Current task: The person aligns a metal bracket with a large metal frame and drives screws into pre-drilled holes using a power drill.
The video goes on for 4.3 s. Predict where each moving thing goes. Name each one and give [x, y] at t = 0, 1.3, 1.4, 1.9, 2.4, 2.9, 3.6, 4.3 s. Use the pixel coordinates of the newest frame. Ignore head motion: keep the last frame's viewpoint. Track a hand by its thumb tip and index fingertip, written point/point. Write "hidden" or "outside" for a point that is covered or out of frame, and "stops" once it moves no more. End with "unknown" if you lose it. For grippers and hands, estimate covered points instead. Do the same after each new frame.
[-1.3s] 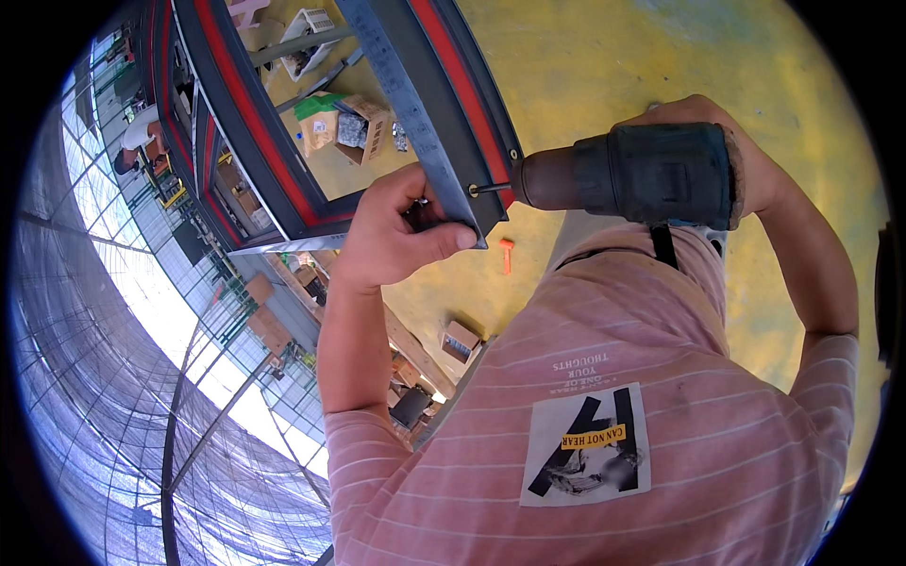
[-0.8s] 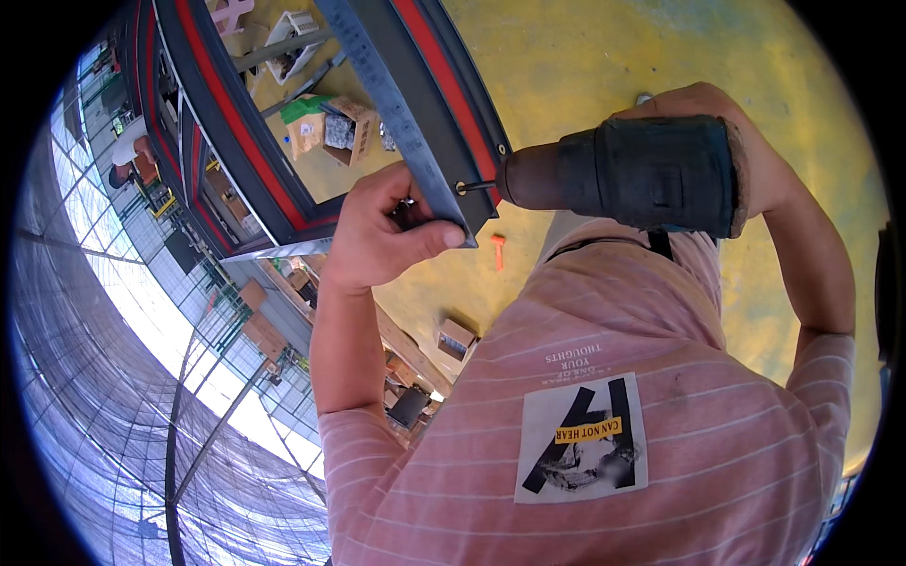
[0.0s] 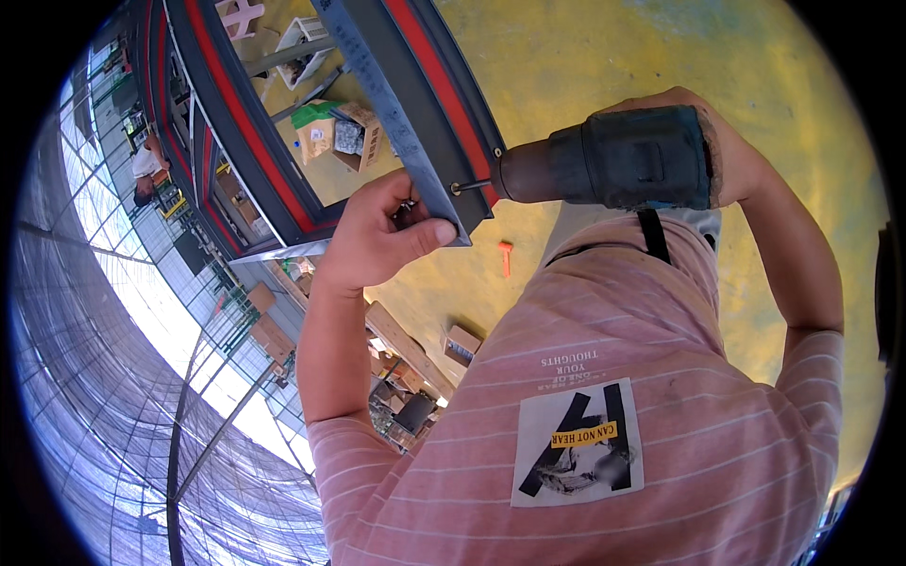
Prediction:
dark cordless power drill: [616, 160] [600, 306] [576, 280] [531, 264] [513, 257] [503, 253] [558, 289] [556, 255]
left hand: [450, 231]/[443, 194] [342, 143]/[387, 145] [319, 202]/[371, 193] [478, 302]/[552, 285] [509, 323]/[517, 288] [503, 301]/[504, 283] [497, 218]/[508, 207] [500, 175]/[524, 177]
right hand: [653, 196]/[612, 135] [618, 302]/[600, 270] [610, 295]/[591, 260] [582, 280]/[567, 234] [525, 285]/[530, 235] [509, 293]/[512, 234] [589, 324]/[583, 285] [596, 291]/[583, 250]

